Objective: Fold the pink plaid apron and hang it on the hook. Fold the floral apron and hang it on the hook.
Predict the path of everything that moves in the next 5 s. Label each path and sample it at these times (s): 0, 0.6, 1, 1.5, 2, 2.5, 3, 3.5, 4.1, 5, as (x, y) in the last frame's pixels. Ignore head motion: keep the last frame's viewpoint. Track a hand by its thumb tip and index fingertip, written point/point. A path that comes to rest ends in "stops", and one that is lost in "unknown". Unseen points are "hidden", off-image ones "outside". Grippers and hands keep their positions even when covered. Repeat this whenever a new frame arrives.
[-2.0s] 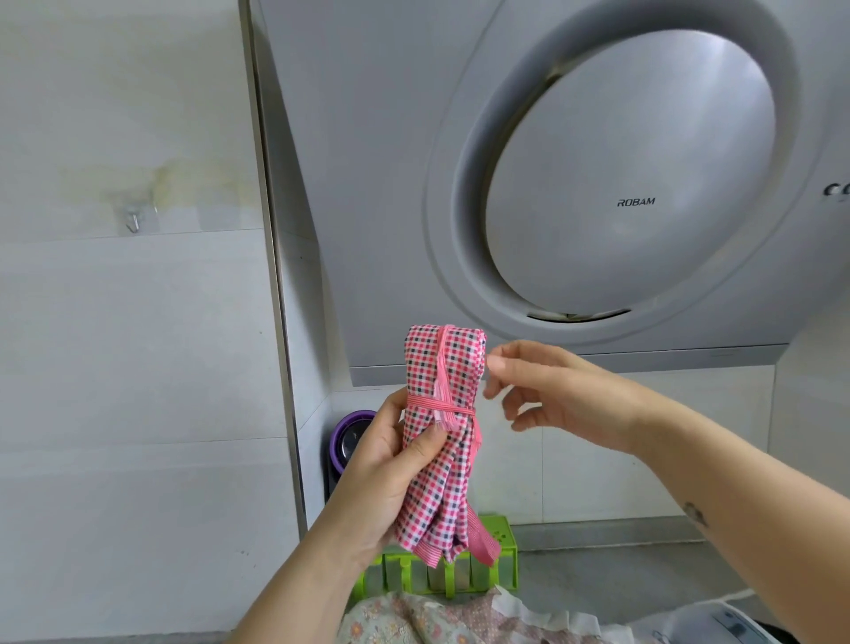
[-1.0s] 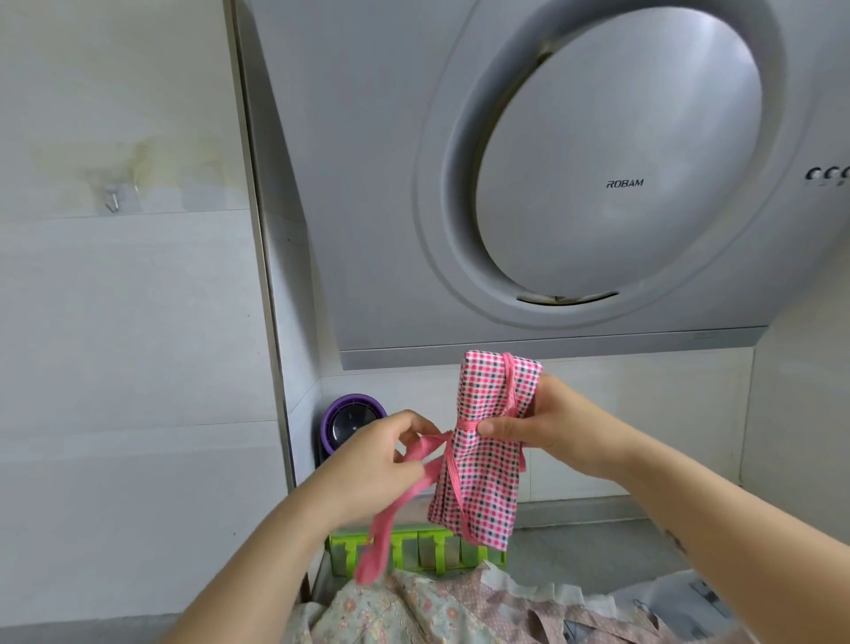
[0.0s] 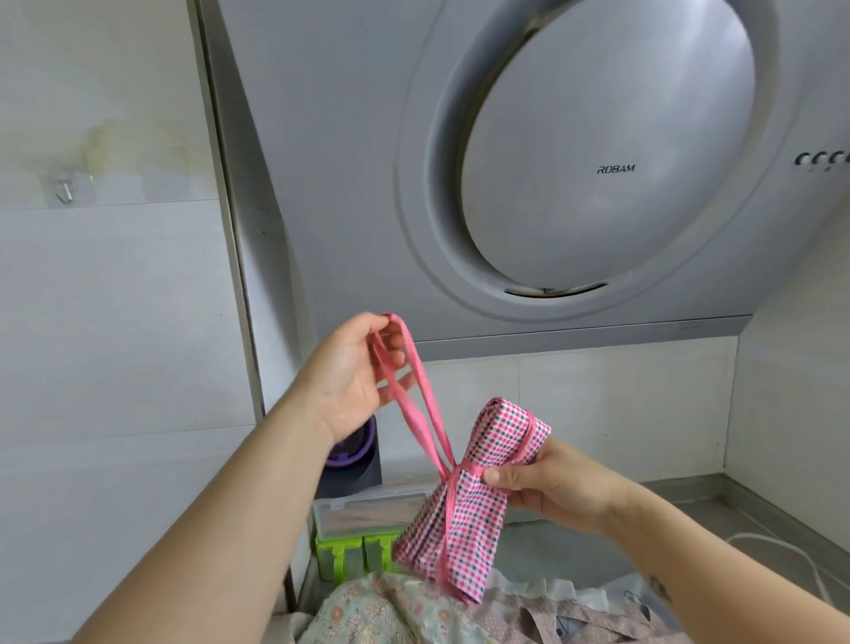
pink plaid apron: (475, 498) (847, 541) outside outside outside outside outside outside outside hidden
green floral apron with pink trim: (405, 613) (405, 613) (405, 613) (405, 613) (405, 613) (405, 613) (405, 613) (405, 613) (405, 613) outside
left hand: (395, 320)/(404, 325) (711, 308)/(729, 314) outside outside outside outside outside outside outside outside
right hand: (479, 484)/(466, 465) (681, 397)/(664, 374) outside outside outside outside outside outside outside outside

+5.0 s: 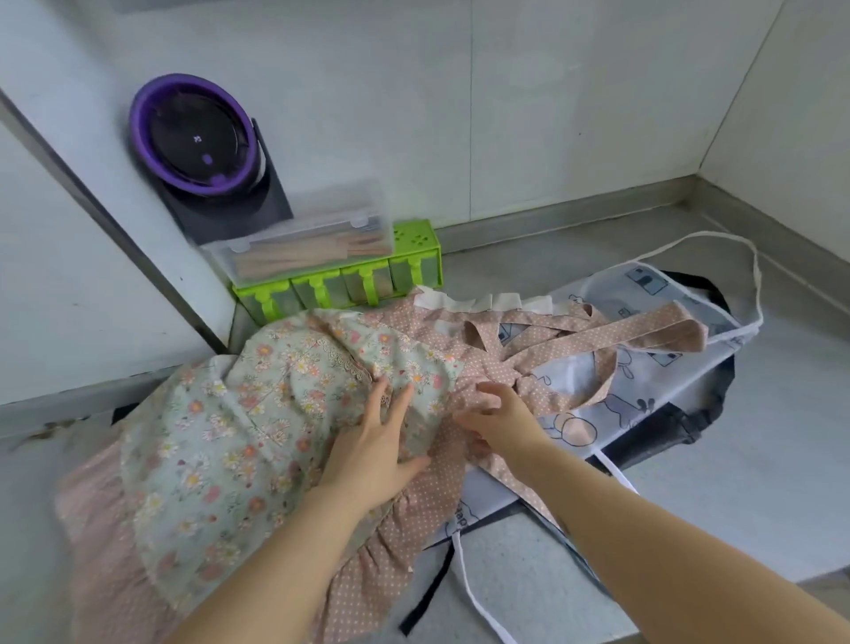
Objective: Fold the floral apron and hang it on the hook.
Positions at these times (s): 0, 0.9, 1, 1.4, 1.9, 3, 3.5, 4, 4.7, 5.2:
green floral apron with pink trim: (286, 445) (536, 494) (533, 494) (512, 488) hidden (473, 418) (397, 437) (428, 577) (427, 559) (678, 198)
left hand: (429, 458)/(415, 378) (458, 378)/(439, 342) (459, 384)/(444, 353) (382, 340)/(382, 346) unknown
right hand: (451, 420)/(469, 392) (580, 426)/(570, 368) (555, 408)/(552, 368) (603, 308)/(604, 311) unknown

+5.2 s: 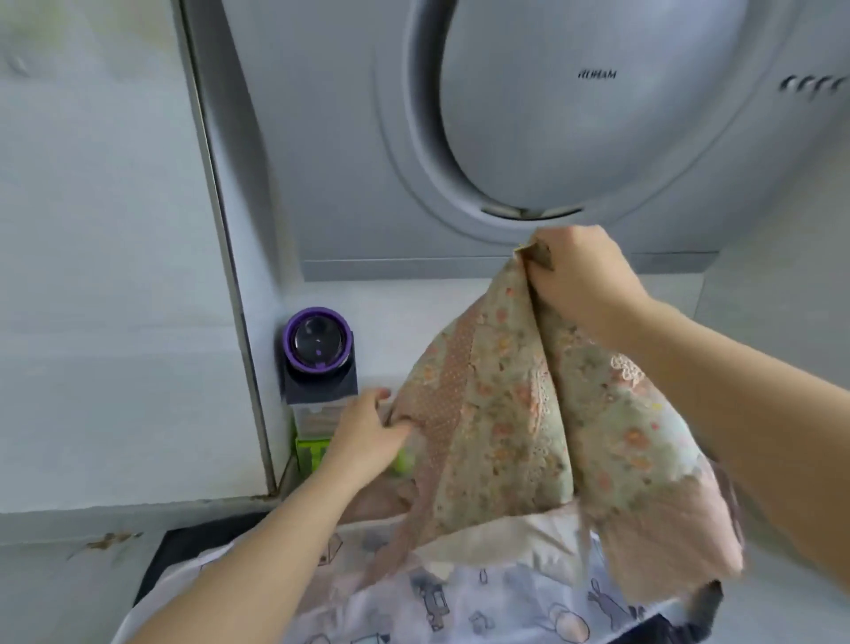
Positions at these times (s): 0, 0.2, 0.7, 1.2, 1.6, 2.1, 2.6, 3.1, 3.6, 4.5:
green floral apron with pink trim: (538, 418) (546, 395) (561, 398) (536, 319) (512, 355) (510, 405) (480, 392) (496, 437) (389, 368) (446, 486)
left hand: (412, 423)/(388, 388) (465, 413)/(413, 400) (491, 442)/(451, 450) (343, 297)/(346, 295) (305, 289)/(316, 299) (326, 400)/(319, 412) (234, 294)/(244, 294) (395, 389)/(385, 391) (288, 289)/(259, 281) (269, 354)/(237, 345)
right hand: (535, 255)/(546, 265) (552, 221)/(560, 235) (585, 218)/(582, 225) (651, 174)/(647, 182) (620, 192)/(624, 212) (570, 239)/(569, 233) (562, 257)/(591, 277) (487, 284)/(524, 287) (548, 264)/(568, 272) (627, 304)/(615, 310)

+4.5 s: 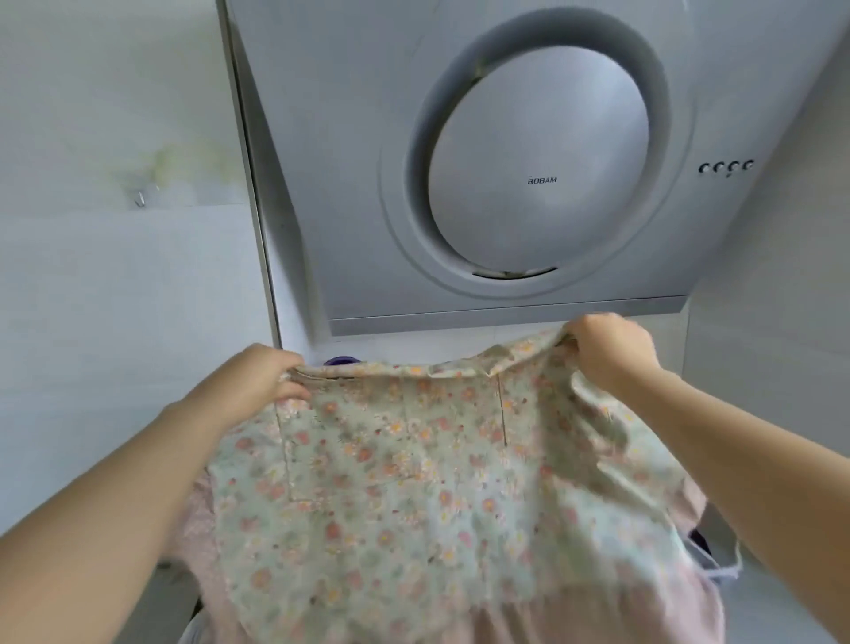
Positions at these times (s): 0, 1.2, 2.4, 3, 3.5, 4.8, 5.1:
green floral apron with pink trim: (438, 498) (436, 540) outside outside outside outside (428, 638)
left hand: (308, 400)/(287, 394) (279, 400)/(274, 426) outside/(233, 630) (346, 600)/(334, 588) (364, 588)/(338, 617) (421, 634)/(406, 587) outside/(411, 598)
right hand: (574, 353)/(566, 358) (574, 401)/(578, 419) (628, 611)/(636, 600) (561, 594)/(570, 600) (538, 590)/(542, 585) (465, 619)/(465, 579) outside/(445, 597)

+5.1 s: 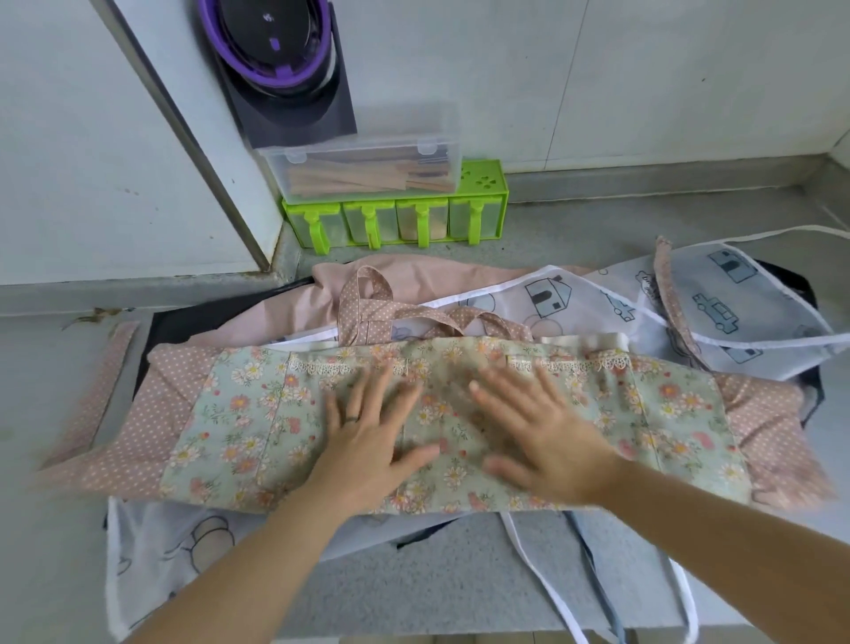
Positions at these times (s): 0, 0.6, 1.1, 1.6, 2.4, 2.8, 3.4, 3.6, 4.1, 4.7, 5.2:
green floral apron with pink trim: (445, 428) (442, 423) (435, 456) (431, 408) (453, 403) (397, 410) (403, 408) (398, 408) (441, 408) (438, 409) (455, 398)
left hand: (438, 447)/(420, 376) (420, 496)/(428, 427) (337, 467)/(327, 467) (304, 394)/(327, 385) (435, 356)/(420, 365) (482, 394)/(489, 374) (494, 404)/(495, 370) (495, 405)/(493, 369) (357, 440)/(364, 397) (322, 386)/(297, 343) (398, 440)/(446, 385)
right hand: (477, 453)/(469, 380) (493, 500)/(478, 442) (539, 457)/(533, 458) (538, 375)/(517, 366) (515, 367)/(532, 379) (519, 367)/(523, 362) (629, 362)/(633, 362) (549, 393)/(536, 368) (473, 442)/(470, 392) (468, 452)/(459, 388) (512, 439)/(487, 402)

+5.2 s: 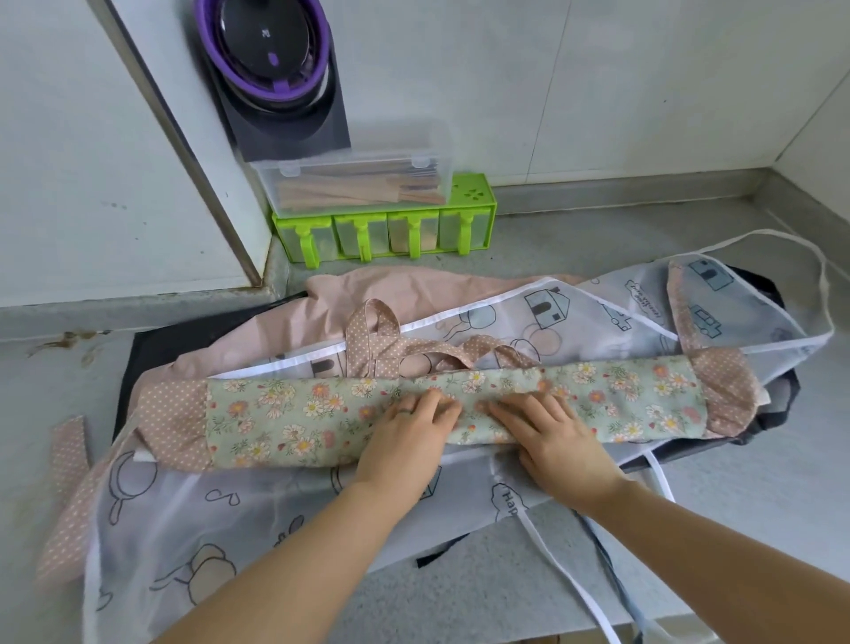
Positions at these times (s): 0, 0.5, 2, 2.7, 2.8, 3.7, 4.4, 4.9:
green floral apron with pink trim: (462, 405) (445, 424) (471, 368) outside outside outside outside (496, 28)
left hand: (408, 451)/(452, 393) (378, 429)/(373, 411) (449, 371)/(459, 344) outside unknown
right hand: (521, 442)/(493, 407) (538, 401)/(513, 393) (498, 380)/(488, 347) outside unknown

